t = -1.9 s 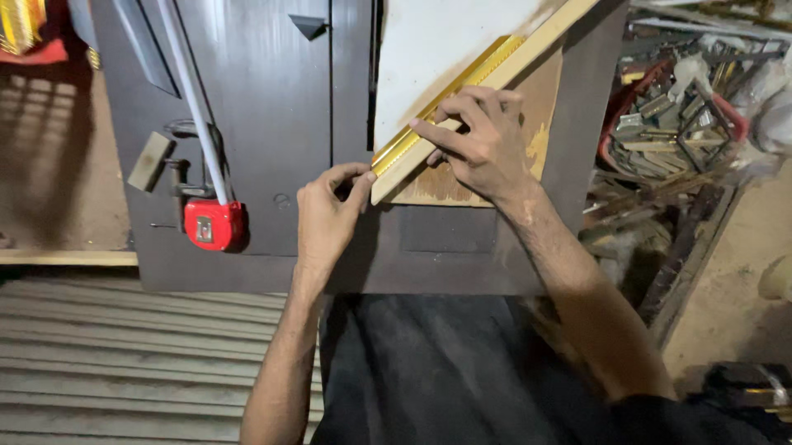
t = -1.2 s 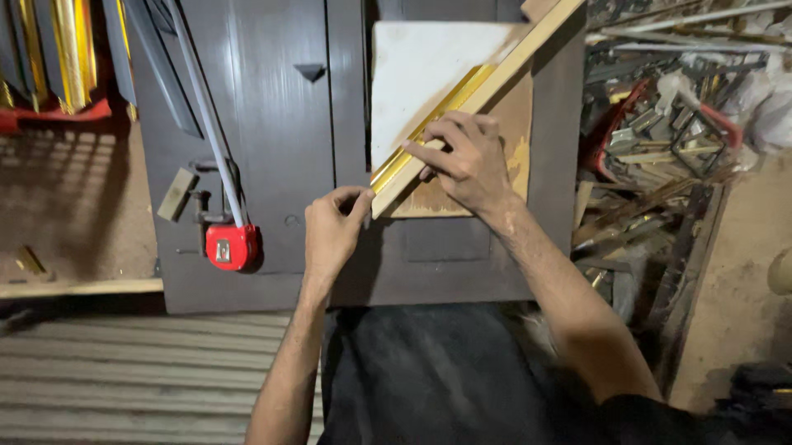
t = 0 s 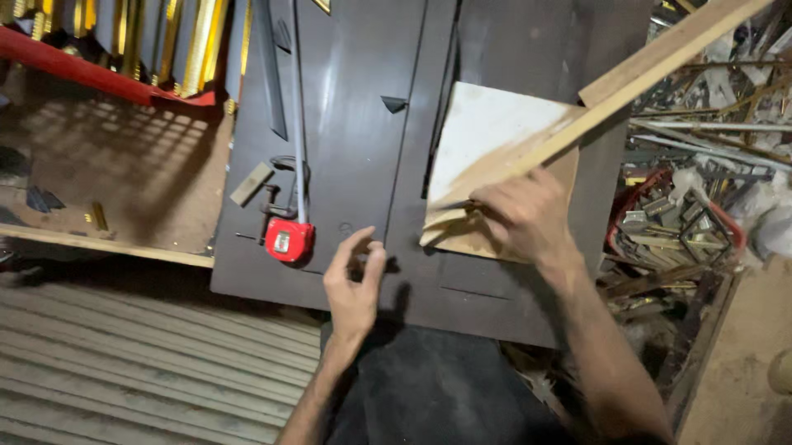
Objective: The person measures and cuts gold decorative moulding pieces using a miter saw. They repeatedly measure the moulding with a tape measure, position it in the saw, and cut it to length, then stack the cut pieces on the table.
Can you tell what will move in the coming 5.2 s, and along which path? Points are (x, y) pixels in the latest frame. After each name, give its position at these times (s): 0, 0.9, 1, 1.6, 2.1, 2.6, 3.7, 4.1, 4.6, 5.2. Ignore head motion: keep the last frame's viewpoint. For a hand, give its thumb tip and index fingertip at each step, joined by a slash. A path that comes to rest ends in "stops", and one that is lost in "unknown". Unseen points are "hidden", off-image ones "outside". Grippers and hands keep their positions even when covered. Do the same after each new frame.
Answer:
gold moulding strip: (468, 204) (195, 235) (195, 230) (136, 234) (190, 258) (194, 267) (191, 272) (189, 274) (184, 275) (182, 280)
red tape measure: (288, 240) (328, 252) (338, 272) (416, 361) (442, 372) (431, 387) (441, 387) (438, 385) (435, 398) (430, 403)
left hand: (379, 249)/(369, 228) (256, 210)/(239, 181) (253, 208)/(238, 183) (8, 216)/(58, 183) (75, 229)/(88, 205) (72, 229)/(41, 211) (16, 245)/(73, 246) (24, 247)/(74, 256) (30, 237)/(71, 249) (34, 241)/(79, 254)
right hand: (468, 207)/(474, 191) (322, 267)/(329, 239) (334, 282)/(338, 258) (389, 349)/(396, 328) (411, 358)/(413, 343) (399, 380)/(401, 358) (411, 388)/(394, 350) (408, 390)/(393, 351) (404, 398)/(385, 361) (401, 405)/(379, 363)

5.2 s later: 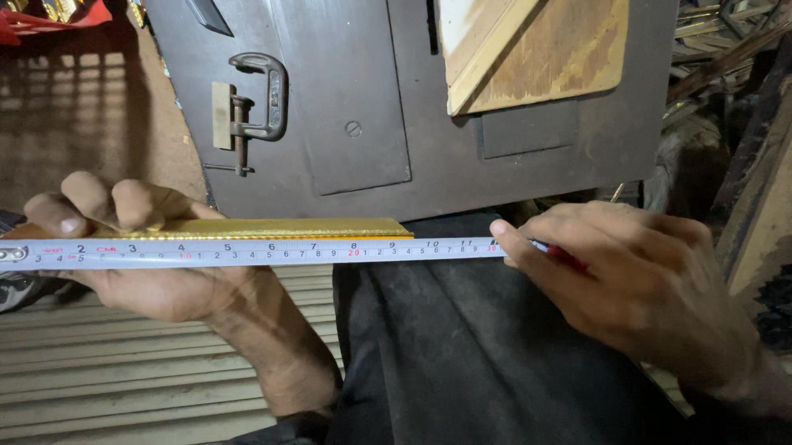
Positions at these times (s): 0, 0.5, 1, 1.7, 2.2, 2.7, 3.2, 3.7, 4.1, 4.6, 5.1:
gold moulding strip: (223, 229) (227, 227) (230, 230) (232, 233) (234, 234) (204, 259) (174, 284) (432, 145) outside outside outside
red tape measure: (563, 257) (564, 259) (562, 260) (558, 261) (557, 261) (529, 264) (262, 149) (285, 154) stops
wooden miter sled with diagonal fence: (532, 30) (532, 30) (532, 30) (532, 30) (532, 30) (532, 30) (532, 30) (532, 30) (532, 30) outside outside
left hand: (32, 241)/(94, 238) (41, 248)/(105, 243) (50, 260)/(102, 251) (65, 257)/(101, 261) (59, 252)/(113, 247) (59, 224)/(98, 211) (91, 268)/(86, 263) (351, 160)/(342, 147) (455, 71)/(446, 59) (392, 111)/(391, 95) (397, 136)/(396, 123)
right hand: (526, 270)/(494, 235) (527, 268)/(499, 233) (531, 270)/(497, 236) (539, 268)/(499, 237) (539, 268)/(500, 233) (484, 260)/(468, 211) (236, 165)/(239, 110) (458, 141)/(428, 127) (494, 40)/outside outside outside

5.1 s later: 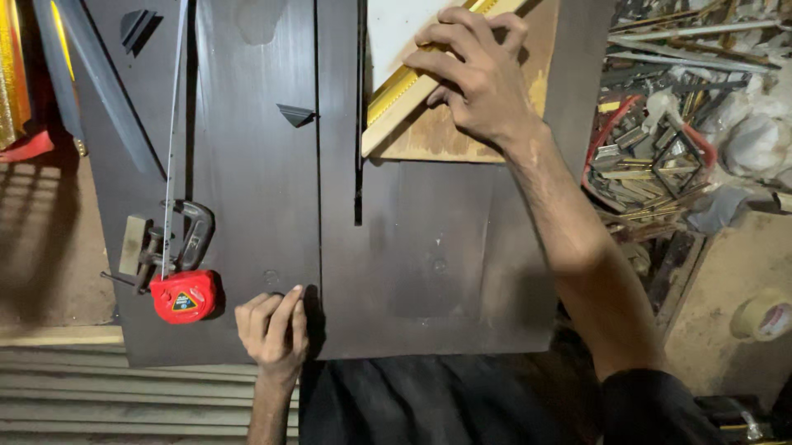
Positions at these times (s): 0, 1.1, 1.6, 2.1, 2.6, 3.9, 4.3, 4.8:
gold moulding strip: (427, 62) (419, 71) (417, 73) (435, 103) (431, 31) (421, 222) stops
wooden miter sled with diagonal fence: (460, 52) (447, 47) (447, 53) (448, 102) (449, 42) (440, 211) (438, 203) (438, 203)
small wooden stop block: (132, 245) (132, 245) (132, 245) (132, 245) (132, 245) (374, 322) (422, 301) (484, 272)
left hand: (299, 295)/(297, 289) (291, 301)/(290, 293) (291, 300)/(291, 292) (288, 299)/(288, 291) (282, 302)/(278, 295) (360, 323)/(356, 313) (394, 265)/(382, 237) (397, 267)/(380, 251)
right hand: (426, 91)/(411, 61) (433, 91)/(414, 78) (433, 91)/(412, 79) (425, 130)/(399, 121) (424, 71)/(399, 57) (425, 242)/(388, 228) (407, 251)/(377, 233) (379, 338)/(384, 329)

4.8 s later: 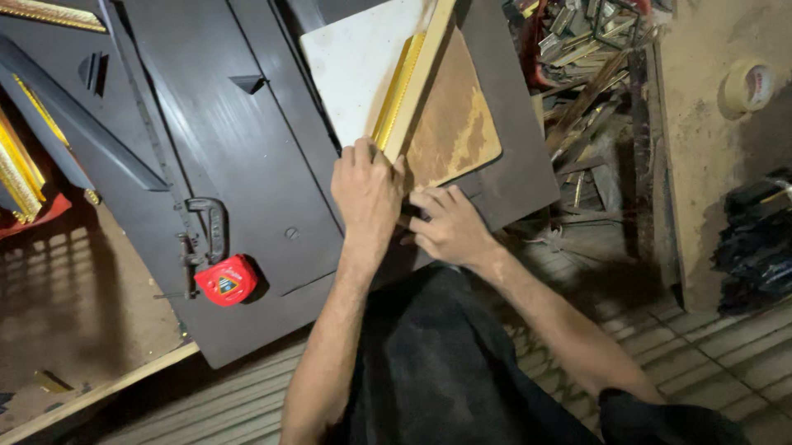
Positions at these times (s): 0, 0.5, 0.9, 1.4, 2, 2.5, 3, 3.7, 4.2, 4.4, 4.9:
gold moulding strip: (395, 99) (401, 89) (401, 92) (397, 98) (396, 85) (435, 225) (430, 230) stops
small wooden stop block: (474, 121) (515, 64) outside (432, 15) (428, 4) (430, 2) (429, 2) (430, 7) (432, 6) (433, 6) outside
metal C-clamp: (205, 232) (205, 232) (205, 232) (205, 232) (205, 232) (205, 232) (211, 214) (144, 259) (438, 157) (470, 120) (469, 101)
left hand: (400, 162)/(379, 155) (401, 155)/(374, 130) (394, 157)/(371, 131) (393, 151)/(372, 130) (395, 129)/(373, 128) (409, 254)/(411, 228) (184, 235)/(166, 232) (114, 259)/(105, 269) (421, 176)/(412, 178) (459, 125)/(444, 128) (454, 5)/outside
right hand: (416, 235)/(416, 224) (538, 46)/(526, 33) outside (456, 3)/outside (441, 3)/outside (436, 7)/outside (437, 5)/outside (439, 3)/outside (436, 3)/outside outside outside

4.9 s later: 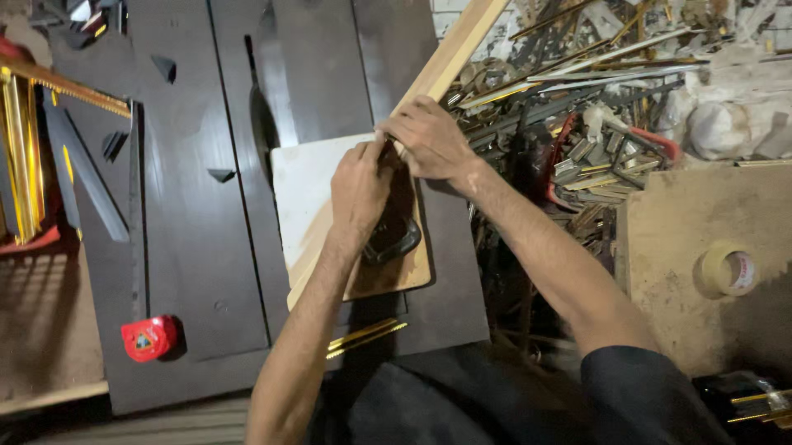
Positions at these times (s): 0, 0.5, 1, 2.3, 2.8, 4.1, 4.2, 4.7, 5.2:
metal C-clamp: (391, 239) (391, 239) (404, 238) (395, 138) (411, 155) (407, 158) (409, 154) (406, 160) (397, 158)
left hand: (394, 158)/(387, 128) (403, 156)/(388, 132) (401, 162)/(385, 137) (398, 163)/(379, 123) (396, 159)/(377, 122) (386, 173)/(370, 136) (386, 174)/(371, 138) (396, 170)/(382, 143) (393, 158)/(373, 132)
right hand: (391, 138)/(363, 116) (409, 149)/(406, 112) (419, 221)/(429, 221) (395, 151)/(392, 132) (440, 200)/(439, 185) (434, 198)/(436, 196) (439, 188)/(435, 190) (452, 163)/(449, 161) (431, 184)/(413, 175)

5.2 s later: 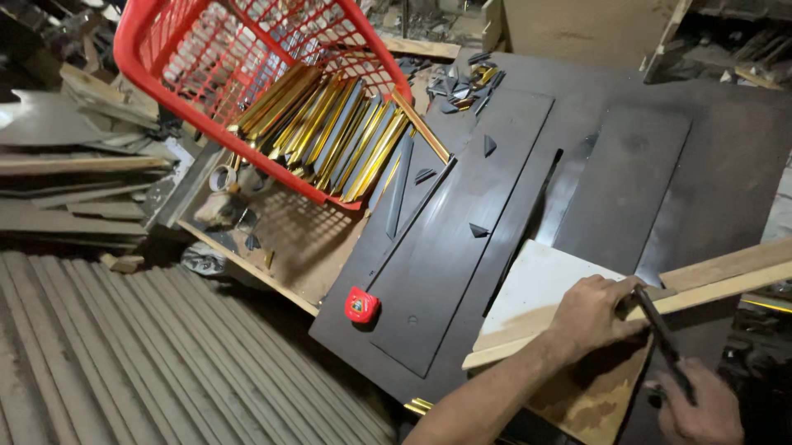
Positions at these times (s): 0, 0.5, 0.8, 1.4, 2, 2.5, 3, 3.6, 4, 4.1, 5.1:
metal C-clamp: (657, 328) (669, 324) (670, 334) (674, 334) (654, 326) (634, 324) (639, 329) (637, 325) (636, 325) (643, 327) (602, 311)
left hand: (650, 323)/(641, 286) (652, 327)/(664, 271) (646, 331)/(670, 286) (651, 329)/(667, 282) (642, 330)/(658, 289) (612, 330)/(625, 293) (602, 333)/(600, 290) (595, 326)/(599, 287) (605, 327)/(610, 289) (605, 327)/(613, 290) (613, 319)/(611, 281)
right hand: (675, 374)/(658, 350) (728, 356)/(702, 358) (728, 358)/(711, 361) (734, 355)/(738, 350) (639, 390)/(656, 384) (619, 396)/(677, 413) (635, 390)/(659, 405) (652, 389)/(657, 363) (656, 380)/(670, 361) (670, 386)/(686, 370) (586, 385)/(598, 386)

